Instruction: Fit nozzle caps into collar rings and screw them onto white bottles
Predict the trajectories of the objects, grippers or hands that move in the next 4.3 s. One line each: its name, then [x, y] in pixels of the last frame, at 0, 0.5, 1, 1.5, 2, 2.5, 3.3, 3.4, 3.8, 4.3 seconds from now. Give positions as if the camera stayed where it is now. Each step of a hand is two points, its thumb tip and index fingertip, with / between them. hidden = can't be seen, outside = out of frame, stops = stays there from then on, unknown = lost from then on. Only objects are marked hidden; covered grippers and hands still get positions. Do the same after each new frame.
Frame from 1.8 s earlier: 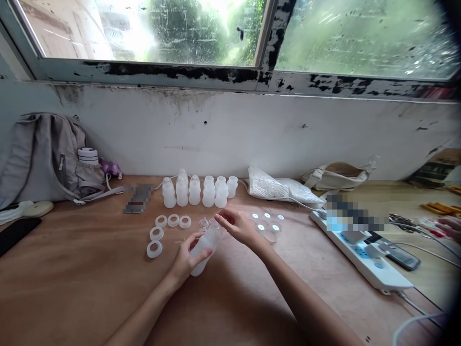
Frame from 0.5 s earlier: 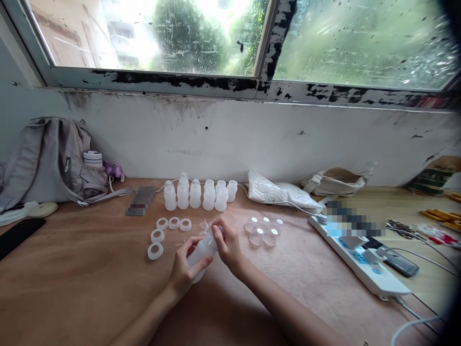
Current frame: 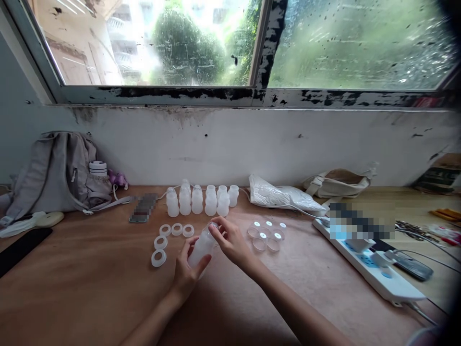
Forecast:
white bottle with collar and clear cap: [202, 248] [223, 189] [199, 188] [197, 189] [197, 185] stops
white collar ring: [158, 258] [160, 254] [161, 252] [160, 251] [156, 253] [191, 265] [213, 243] [213, 244] [217, 245] [214, 248]
clear nozzle cap: hidden [216, 240] [216, 240] [216, 240] [216, 240] [218, 240] [215, 246] [215, 246] [217, 247] [214, 250]
left hand: [210, 253]/[202, 237] [180, 239]/[184, 233] [172, 245]/[176, 238] [171, 245]/[175, 241] [165, 257]/[164, 250] [199, 272]/[201, 260] [214, 251]/[215, 241] [213, 251]/[216, 241] [211, 248]/[214, 240] [211, 253]/[214, 245]
right hand: [210, 225]/[210, 228] [238, 187]/[238, 179] [199, 175]/[201, 173] [194, 182]/[197, 181] [207, 187]/[206, 187] [221, 242]/[219, 234] [223, 260]/[215, 247] [223, 257]/[217, 248] [218, 246]/[215, 240] [215, 252]/[212, 246]

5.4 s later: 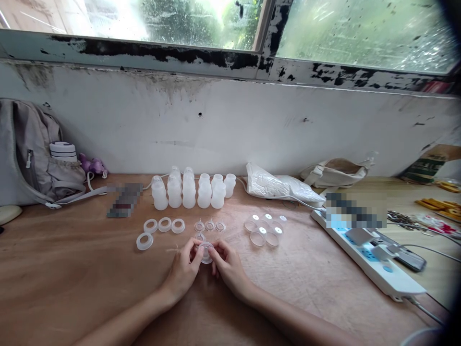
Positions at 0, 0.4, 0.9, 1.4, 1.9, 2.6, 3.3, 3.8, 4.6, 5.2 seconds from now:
white collar ring: [206, 253] [206, 254] [206, 256] [205, 255] [205, 256] [205, 256] [205, 252] [202, 252] [215, 247] [216, 247]
clear nozzle cap: [206, 253] [206, 254] [206, 256] [205, 255] [205, 256] [205, 256] [206, 254] [207, 250] [220, 245] [221, 244]
white plastic bottle: [204, 197] [204, 197] [204, 197] [204, 197] [204, 197] [204, 197] [204, 197] [204, 197] [204, 196] [191, 208]
left hand: [205, 246]/[207, 250] [205, 248]/[204, 254] [205, 250]/[203, 255] [204, 254]/[206, 251] [204, 251]/[203, 254] [205, 250]/[204, 253] [203, 253]/[201, 246] [199, 246]/[204, 243] [205, 203]/[206, 193] [193, 209]/[193, 206]
right hand: [208, 246]/[207, 253] [207, 248]/[208, 256] [206, 249]/[207, 255] [208, 254]/[207, 253] [206, 252]/[206, 255] [207, 251]/[209, 255] [207, 255]/[207, 243] [210, 246]/[211, 247] [223, 235]/[228, 246] [223, 236]/[227, 246]

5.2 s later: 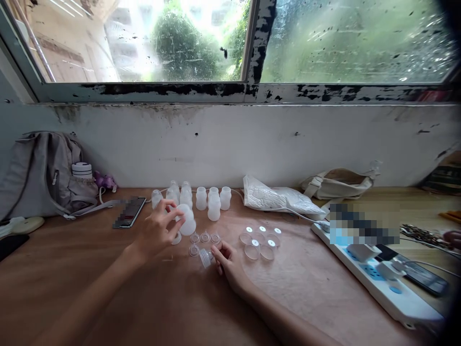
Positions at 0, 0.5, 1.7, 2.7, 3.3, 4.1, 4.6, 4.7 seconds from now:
white collar ring: [205, 258] [203, 257] [203, 259] [201, 263] [200, 261] [211, 258] [226, 262] [226, 261]
clear nozzle cap: [210, 255] [209, 255] [209, 258] [208, 260] [207, 258] [213, 253] [229, 258] [229, 257]
white plastic bottle: [186, 220] [173, 263] [181, 267] [180, 270] [179, 269] [199, 291] [211, 289] [211, 286]
left hand: [182, 220]/[183, 217] [181, 271]/[176, 247] [185, 279]/[183, 256] [184, 281]/[183, 259] [184, 278]/[184, 258] [202, 283]/[215, 290] [218, 315]/[220, 303] [219, 307]/[219, 292]
right hand: [212, 246]/[216, 257] [210, 246]/[214, 255] [211, 248]/[214, 258] [208, 249]/[218, 266] [208, 248]/[215, 261] [208, 253]/[200, 253] [208, 261]/[212, 259] [207, 261]/[209, 256]

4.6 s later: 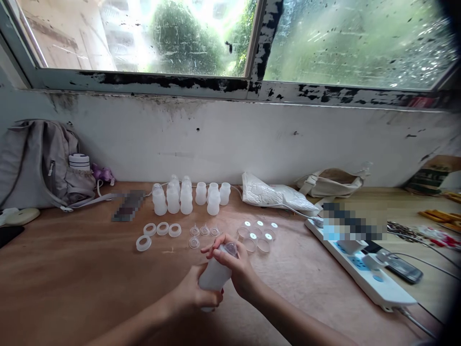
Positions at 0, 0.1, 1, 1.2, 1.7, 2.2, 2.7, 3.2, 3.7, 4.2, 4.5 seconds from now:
white collar ring: [228, 252] [229, 251] [204, 242] [204, 241] [204, 244] [206, 246] [209, 252] [205, 253] [205, 200] [198, 188] [197, 188]
clear nozzle cap: [231, 248] [232, 247] [209, 237] [209, 236] [210, 239] [212, 242] [216, 248] [213, 249] [209, 195] hidden hidden
white plastic bottle: [215, 276] [215, 273] [188, 260] [188, 258] [187, 258] [188, 260] [191, 269] [187, 271] [195, 213] [198, 201] [198, 201]
clear dome cover with white sticker: [249, 243] [249, 243] [253, 245] [244, 230] [218, 235] [213, 242] [215, 248] [213, 249] [209, 195] [198, 184] [198, 184]
left hand: [220, 300]/[222, 289] [221, 293]/[220, 280] [193, 269]/[190, 249] [192, 265]/[186, 245] [191, 268]/[186, 250] [190, 271]/[187, 252] [189, 279]/[186, 260] [186, 280]/[180, 262] [178, 248]/[176, 231] [170, 249]/[176, 242] [169, 249]/[176, 241]
right hand: [212, 251]/[216, 249] [211, 251]/[213, 246] [255, 243]/[251, 237] [248, 231]/[246, 228] [224, 229]/[219, 227] [219, 237]/[215, 238] [218, 245]/[219, 246] [215, 247]/[214, 244] [207, 202]/[206, 190] [200, 191]/[198, 184] [200, 190]/[199, 182]

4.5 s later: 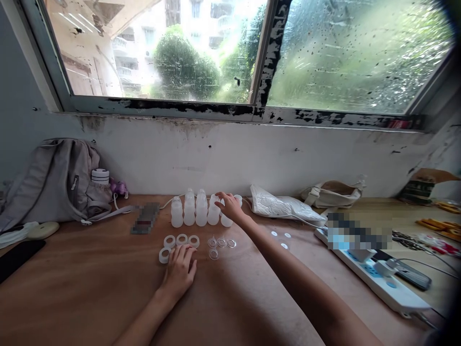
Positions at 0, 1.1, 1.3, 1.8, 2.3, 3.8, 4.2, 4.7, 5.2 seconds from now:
white collar ring: [194, 241] [213, 245] [216, 252] [217, 250] [217, 256] [217, 262] [217, 261] [218, 260] [217, 264]
clear nozzle cap: [213, 254] [221, 244] [219, 252] [218, 250] [217, 256] [216, 263] [216, 262] [218, 261] [217, 265]
left hand: [192, 261]/[198, 253] [215, 248]/[211, 241] [220, 256]/[216, 243] [219, 256]/[217, 244] [217, 258]/[217, 249] [216, 255]/[215, 261] [216, 255]/[215, 261] [219, 257]/[218, 258] [218, 259]/[218, 261]
right hand: [217, 203]/[215, 195] [227, 250]/[225, 243] [227, 257]/[220, 247] [224, 249]/[220, 244] [219, 255]/[219, 253] [218, 254]/[218, 262] [218, 255]/[216, 260] [220, 254]/[221, 260] [219, 257]/[223, 263]

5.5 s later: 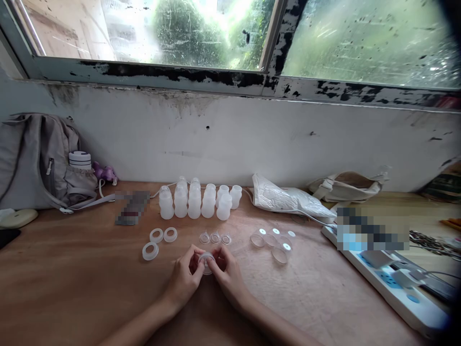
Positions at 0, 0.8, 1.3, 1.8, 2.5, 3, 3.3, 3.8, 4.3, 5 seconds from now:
white collar ring: [207, 263] [205, 264] [200, 259] [199, 259] [196, 259] [195, 259] [202, 259] [197, 250] [200, 253] [199, 253]
clear nozzle cap: [207, 263] [205, 264] [205, 256] [206, 260] [196, 255] [193, 255] [197, 256] [191, 247] [193, 250] [191, 252]
white plastic bottle: hidden hidden hidden hidden [218, 185] [214, 172] [238, 188] [216, 257] stops
left hand: [205, 260]/[207, 260] [204, 262]/[202, 260] [202, 255]/[201, 251] [206, 265]/[203, 252] [201, 260]/[201, 252] [199, 258]/[199, 251] [203, 257]/[199, 251] [193, 242]/[191, 244] [200, 248]/[200, 244] [205, 253]/[201, 244]
right hand: [209, 259]/[211, 262] [210, 260]/[212, 262] [212, 253]/[211, 245] [210, 255]/[212, 260] [219, 186]/[214, 183] [222, 172]/[220, 172] [241, 185]/[250, 170] [214, 265]/[212, 247] [214, 270]/[208, 246] [220, 272]/[213, 253]

